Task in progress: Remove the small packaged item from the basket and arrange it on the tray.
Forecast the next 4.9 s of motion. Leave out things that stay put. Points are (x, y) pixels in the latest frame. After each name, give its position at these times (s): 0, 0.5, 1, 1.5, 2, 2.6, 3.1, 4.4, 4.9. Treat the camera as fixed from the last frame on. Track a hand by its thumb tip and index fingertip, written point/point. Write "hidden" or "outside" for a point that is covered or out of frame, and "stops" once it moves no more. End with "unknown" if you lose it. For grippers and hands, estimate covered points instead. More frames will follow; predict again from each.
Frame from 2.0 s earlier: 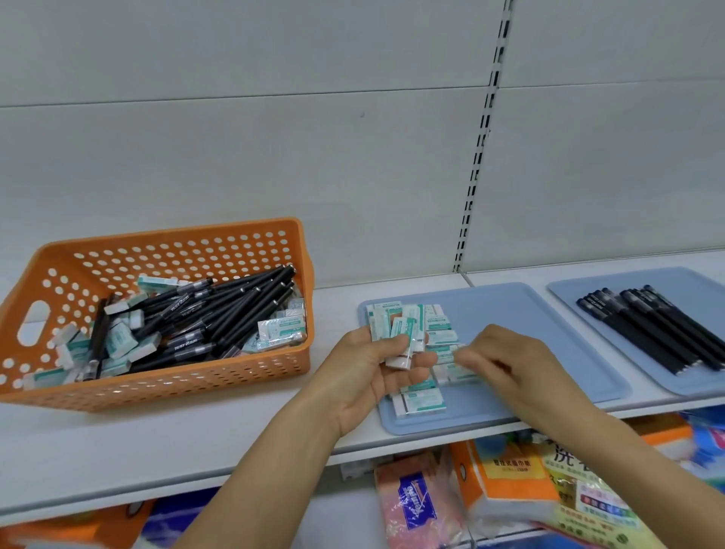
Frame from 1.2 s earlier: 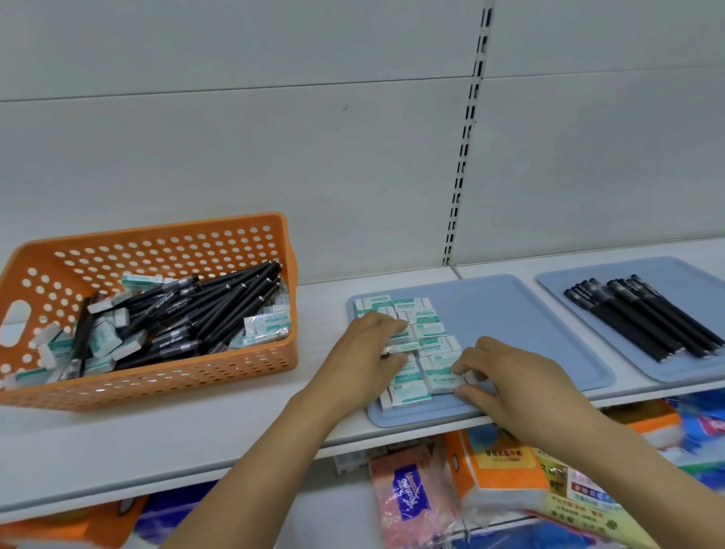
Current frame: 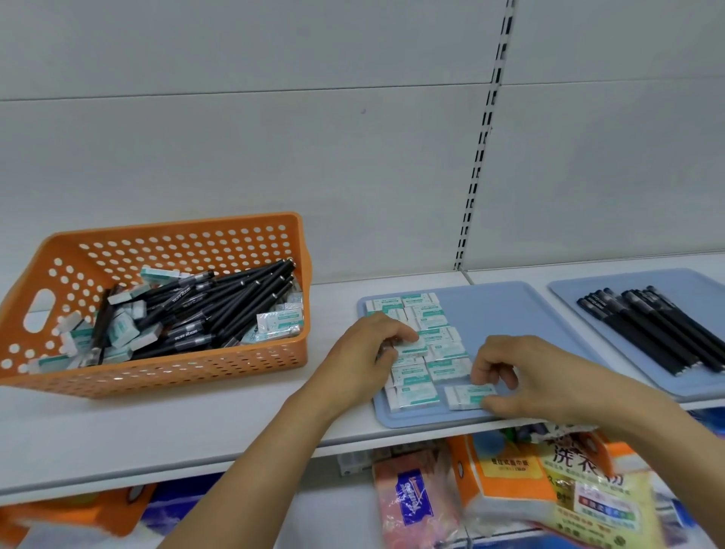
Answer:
bunch of black pens: (232, 303) (232, 303) (213, 304) (212, 297) (174, 214) (112, 236) (39, 273) (85, 266) (94, 266)
left hand: (393, 348)/(415, 335) (404, 349)/(417, 317) (191, 320)/(187, 298) (154, 290)/(172, 277) (158, 220)/(215, 234) (125, 192)/(155, 199) (68, 226)/(83, 239) (100, 217)/(132, 230) (146, 226)/(157, 243)
right hand: (478, 404)/(478, 387) (405, 322)/(397, 319) (233, 316)/(230, 280) (256, 275)/(244, 271) (178, 249)/(172, 266) (215, 203)/(159, 213) (232, 342)/(230, 306) (173, 255)/(176, 280) (139, 235)/(151, 276)

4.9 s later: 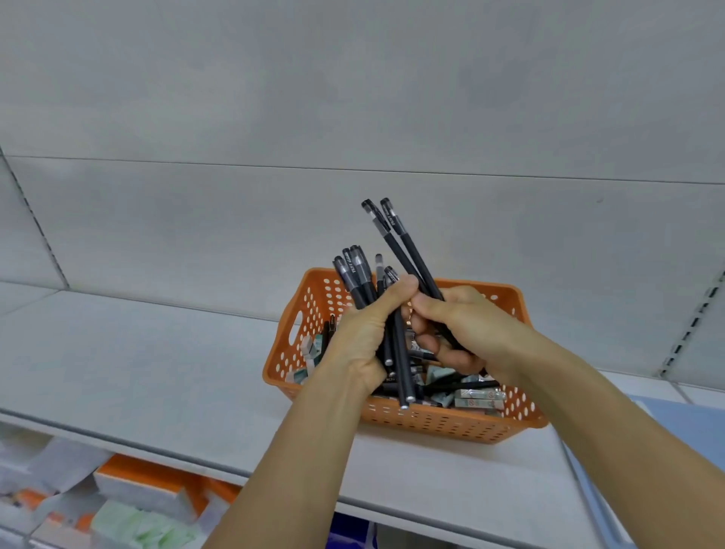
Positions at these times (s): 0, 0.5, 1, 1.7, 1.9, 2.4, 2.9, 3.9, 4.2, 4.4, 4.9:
bunch of black pens: (379, 311) (379, 299) outside outside outside outside outside outside outside hidden hidden
bunch of black pens: hidden hidden (452, 376) (452, 376) (452, 376) (452, 376) (452, 376) (452, 376) (452, 376) (452, 376) (384, 371)
left hand: (424, 286)/(418, 299) (410, 267)/(408, 252) outside outside outside outside outside outside outside (512, 393)/(504, 362) (369, 352)/(375, 330)
right hand: (409, 291)/(413, 328) (403, 319)/(417, 362) (713, 432)/outside outside outside outside outside outside outside (601, 391)/(578, 378) (393, 397)/(389, 372)

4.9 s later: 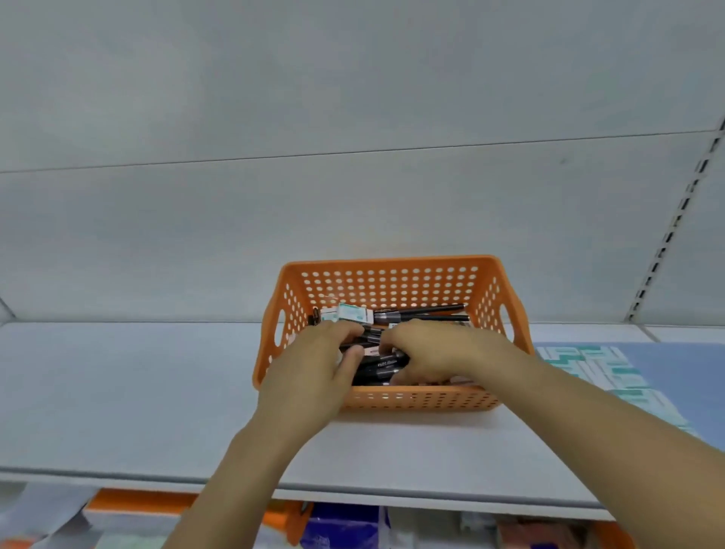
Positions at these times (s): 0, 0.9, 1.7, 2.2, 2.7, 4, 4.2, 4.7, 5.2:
bunch of black pens: (376, 357) (382, 320) (343, 336) (298, 326) (351, 305) (423, 310) (497, 318) outside outside
left hand: (360, 341)/(363, 318) (400, 296)/(414, 293) (344, 279)/(346, 290) (281, 268)/(293, 276) (410, 294)/(385, 289) (403, 223)/(430, 213) (512, 221)/(498, 226) outside outside
right hand: (388, 381)/(380, 357) (396, 261)/(370, 248) (358, 302)/(366, 316) (378, 342)/(380, 334) (381, 248)/(389, 266) (415, 355)/(441, 370) (492, 370)/(502, 359) outside outside

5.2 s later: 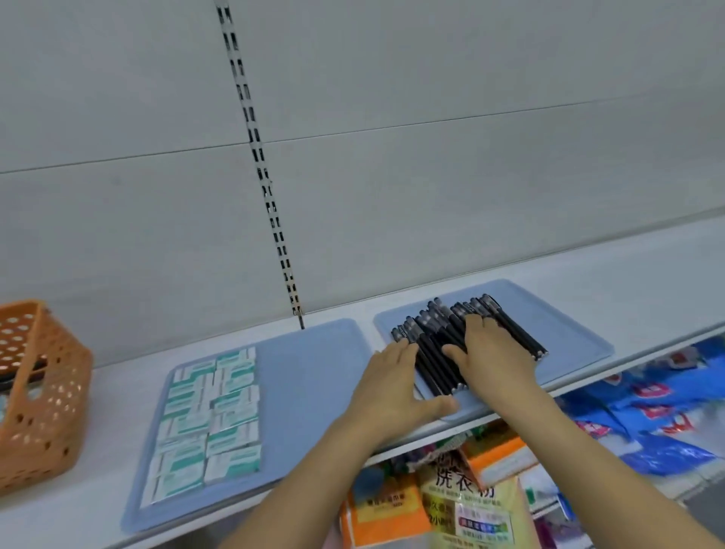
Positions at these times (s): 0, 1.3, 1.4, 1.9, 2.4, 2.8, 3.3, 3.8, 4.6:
left hand: (458, 399)/(421, 336) outside outside outside outside outside outside outside outside
right hand: (444, 340)/(469, 325) outside outside outside outside outside (7, 403)/(12, 392) outside outside

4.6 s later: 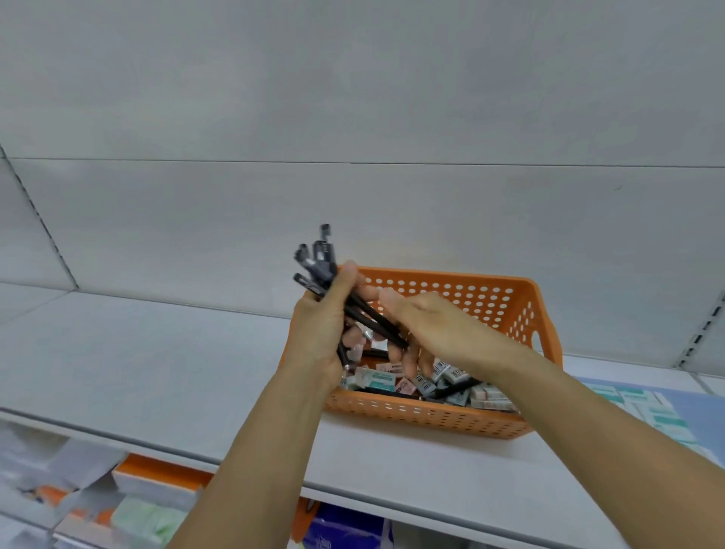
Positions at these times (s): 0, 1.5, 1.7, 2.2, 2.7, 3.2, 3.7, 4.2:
bunch of black pens: (343, 303) (252, 317) (245, 321) (294, 313) (259, 319) (338, 286) (447, 305) outside
left hand: (357, 262)/(367, 284) (269, 278)/(282, 290) (261, 284)/(267, 292) (324, 271)/(338, 292) (278, 277)/(294, 291) (366, 249)/(378, 248) (521, 299)/(501, 296) outside
right hand: (377, 296)/(372, 334) (328, 328)/(357, 355) (336, 360)/(351, 364) (341, 309)/(339, 349) (367, 327)/(375, 337) (420, 248)/(391, 252) (511, 304)/(465, 285) outside

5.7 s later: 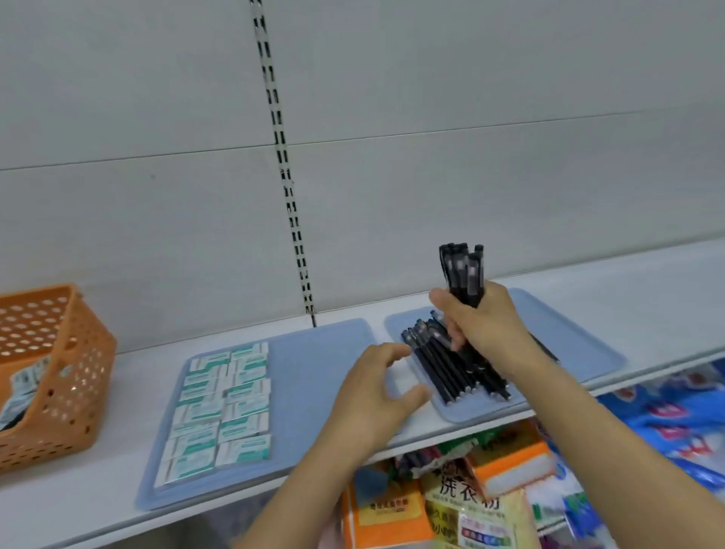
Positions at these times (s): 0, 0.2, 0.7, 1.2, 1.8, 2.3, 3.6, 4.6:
bunch of black pens: (472, 311) (548, 316) (538, 324) (483, 339) hidden hidden hidden hidden
left hand: (431, 383)/(415, 345) (469, 396)/(445, 342) (461, 395)/(438, 342) (274, 393)/(281, 364) outside outside outside outside
right hand: (434, 293)/(449, 312) (504, 317)/(542, 321) (514, 326)/(540, 318) (318, 361)/(313, 348) outside outside outside outside

